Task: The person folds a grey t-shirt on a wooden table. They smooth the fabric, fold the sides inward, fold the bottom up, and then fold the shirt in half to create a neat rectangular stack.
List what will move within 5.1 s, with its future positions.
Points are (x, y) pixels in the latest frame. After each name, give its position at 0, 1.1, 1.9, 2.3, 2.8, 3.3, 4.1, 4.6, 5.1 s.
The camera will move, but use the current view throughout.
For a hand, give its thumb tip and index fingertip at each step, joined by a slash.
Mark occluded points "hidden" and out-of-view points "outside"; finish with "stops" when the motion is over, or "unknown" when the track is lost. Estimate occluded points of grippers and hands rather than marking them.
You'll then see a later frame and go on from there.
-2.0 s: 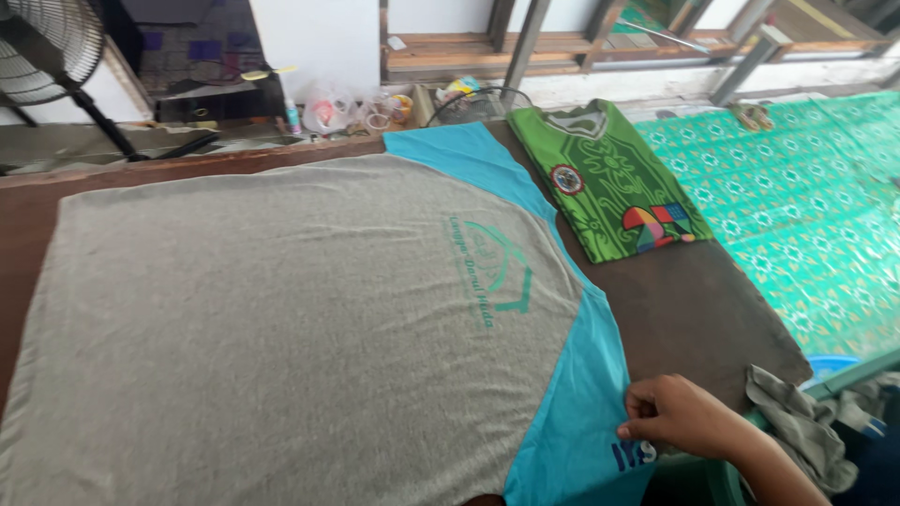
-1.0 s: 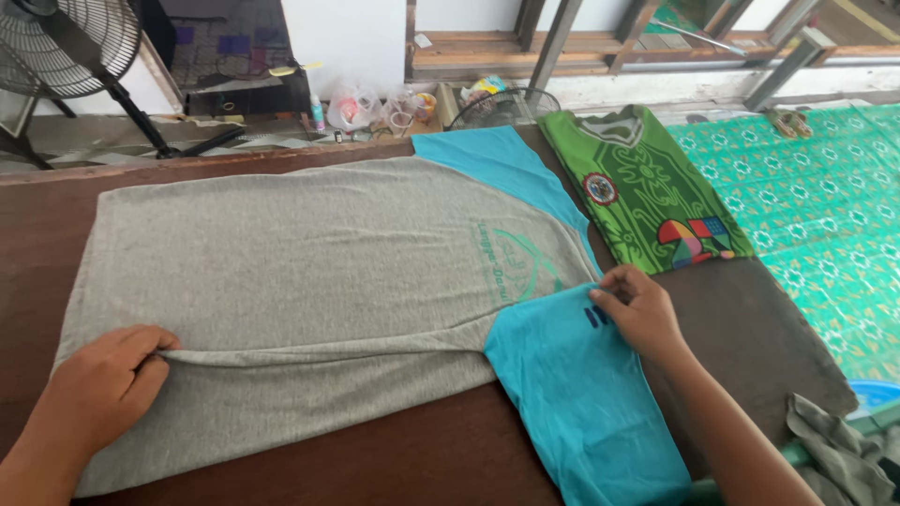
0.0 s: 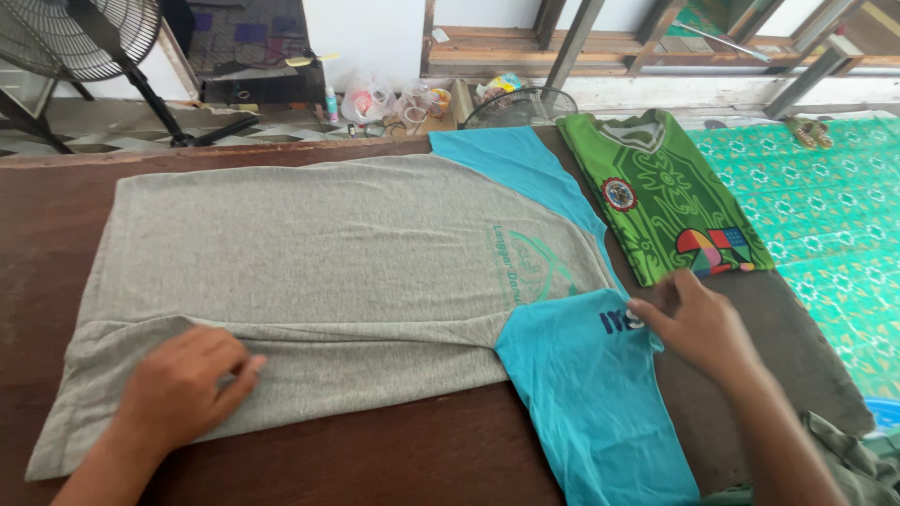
left hand: (255, 361)/(235, 362) (284, 392)/(266, 350) (345, 368)/(333, 333) (368, 389)/(376, 336) (368, 396)/(377, 336) (372, 417)/(382, 330) (378, 414)/(389, 327) (275, 370)/(277, 306) (210, 333)/(213, 297)
right hand: (635, 307)/(671, 299) (596, 331)/(618, 306) (547, 303)/(545, 293) (495, 281)/(488, 246) (481, 287)/(476, 274) (485, 280)/(482, 248) (530, 291)/(534, 251) (495, 332)/(502, 263) (568, 359)/(573, 284)

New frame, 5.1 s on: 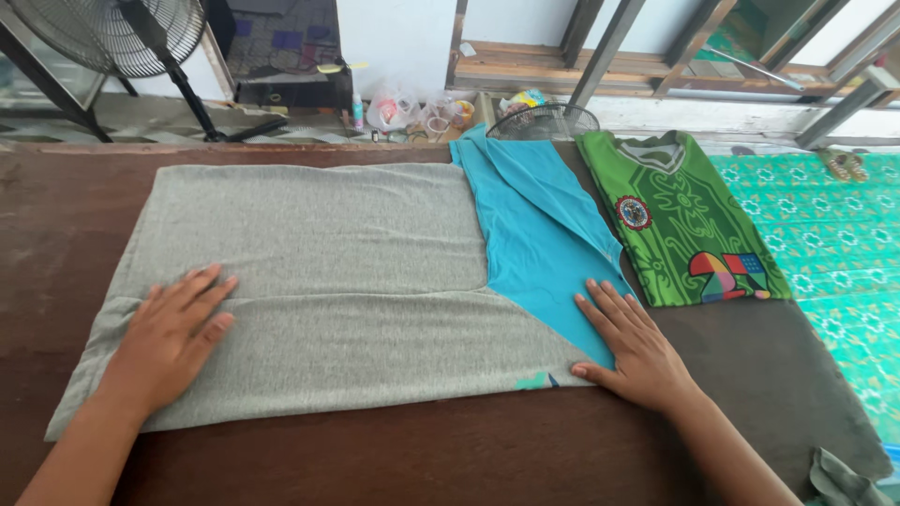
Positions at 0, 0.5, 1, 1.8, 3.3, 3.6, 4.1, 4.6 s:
left hand: (226, 320)/(231, 286) (164, 315)/(154, 316) (155, 314)/(126, 337) (519, 201)/(534, 185) (312, 230)/(317, 213) (271, 285)/(283, 259) (203, 351)/(207, 333) (186, 333)/(192, 322)
right hand: (571, 369)/(580, 294) (580, 346)/(582, 296) (579, 348)/(583, 296) (602, 270)/(611, 260) (586, 277)/(598, 277) (594, 314)/(601, 295) (625, 344)/(607, 317) (624, 358)/(605, 333)

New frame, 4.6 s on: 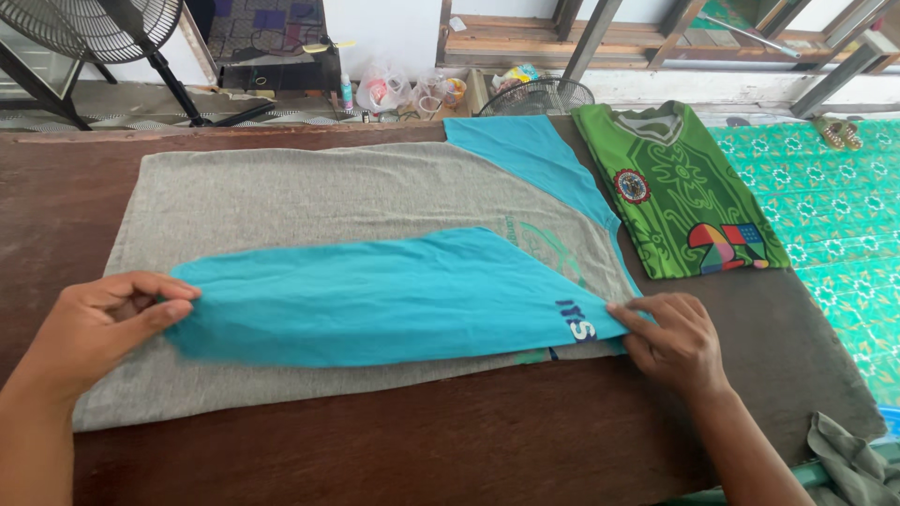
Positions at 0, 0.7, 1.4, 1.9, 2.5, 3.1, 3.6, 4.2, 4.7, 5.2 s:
left hand: (184, 312)/(189, 301) (199, 344)/(203, 321) (303, 325)/(290, 307) (521, 353)/(539, 285) (512, 351)/(523, 267) (421, 330)/(424, 255) (419, 332)/(421, 257) (326, 353)/(325, 279) (181, 326)/(130, 271) (356, 339)/(348, 274)
right hand: (629, 330)/(610, 305) (646, 344)/(646, 327) (654, 339)/(650, 331) (657, 337)/(660, 325) (549, 350)/(568, 281) (544, 341)/(558, 273) (436, 304)/(436, 244) (431, 309)/(454, 230) stops

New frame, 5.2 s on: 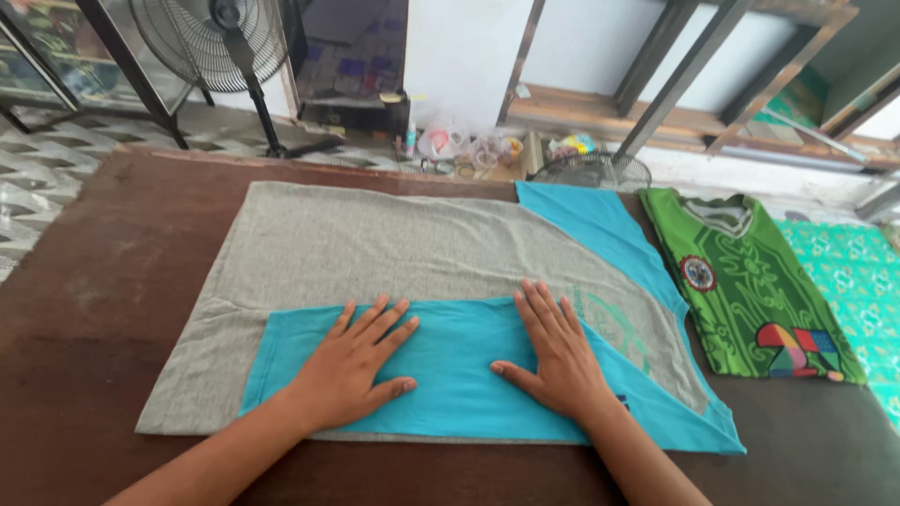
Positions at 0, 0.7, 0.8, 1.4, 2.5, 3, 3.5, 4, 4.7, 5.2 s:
left hand: (415, 383)/(414, 318) (412, 386)/(413, 321) (411, 386)/(412, 321) (407, 385)/(410, 322) (264, 349)/(238, 313) (505, 260)/(494, 221) (440, 218)/(436, 209) (433, 222)/(429, 208) (464, 238)/(459, 206) (464, 245)/(457, 210)
right hand: (493, 367)/(519, 292) (465, 403)/(479, 321) (458, 406)/(469, 327) (534, 396)/(549, 321) (585, 399)/(598, 334) (507, 256)/(516, 221) (508, 264)/(520, 228) (506, 265)/(519, 230) (493, 236)/(490, 209) (478, 249)/(496, 210)

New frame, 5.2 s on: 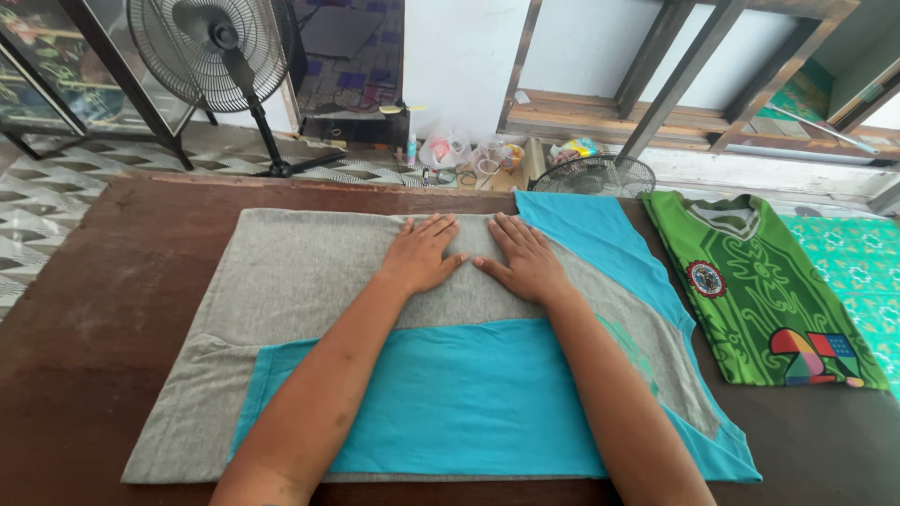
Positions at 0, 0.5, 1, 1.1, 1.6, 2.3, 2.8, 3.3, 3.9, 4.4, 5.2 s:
left hand: (464, 258)/(455, 222) (411, 252)/(394, 210) (359, 237)/(346, 200) (371, 243)/(365, 218) (314, 223)/(306, 218) (374, 247)/(357, 206) (315, 229)/(277, 184) (427, 265)/(411, 223) (426, 267)/(411, 228) (427, 271)/(409, 230) (307, 215)/(275, 192)
right hand: (478, 262)/(495, 221) (480, 263)/(496, 223) (480, 264)/(497, 223) (481, 263)/(498, 224) (481, 264)/(497, 224) (480, 264)/(497, 224) (479, 264)/(495, 224) (454, 282)/(465, 233) (579, 278)/(592, 238) (584, 276)/(602, 236) (611, 262)/(628, 238)

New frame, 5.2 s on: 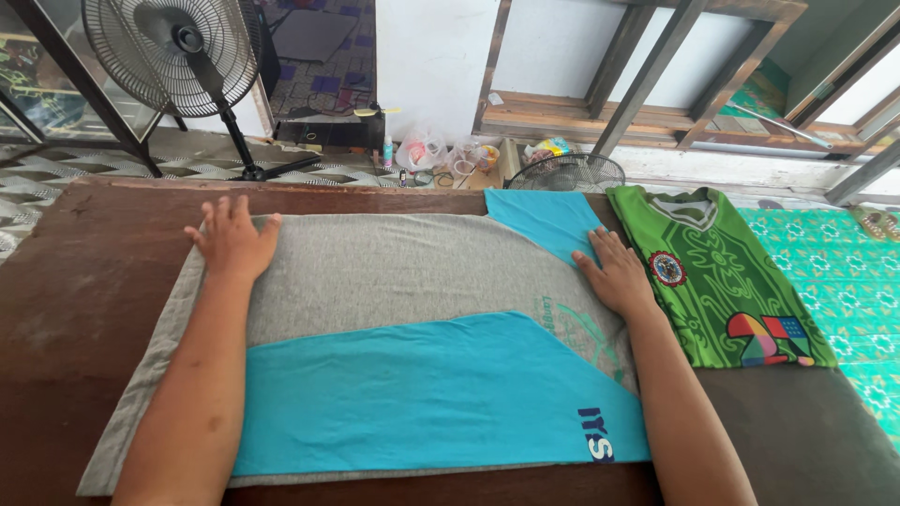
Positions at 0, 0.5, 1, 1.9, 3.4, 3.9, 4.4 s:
grey t-shirt with blue sleeves: (405, 335) (397, 331) (428, 336) (427, 388) (441, 395) (452, 382) (455, 384)
left hand: (276, 218)/(243, 197) (284, 224)/(287, 204) (271, 218)/(270, 212) (222, 325)/(231, 312) (293, 296)/(273, 298) (605, 264)/(633, 259) (489, 194)/(483, 198)
right hand: (578, 256)/(594, 232) (586, 230)/(602, 227) (621, 232)/(636, 215) (634, 330)/(646, 292) (626, 301)/(647, 274) (630, 306)/(668, 261) (628, 307)/(639, 273)

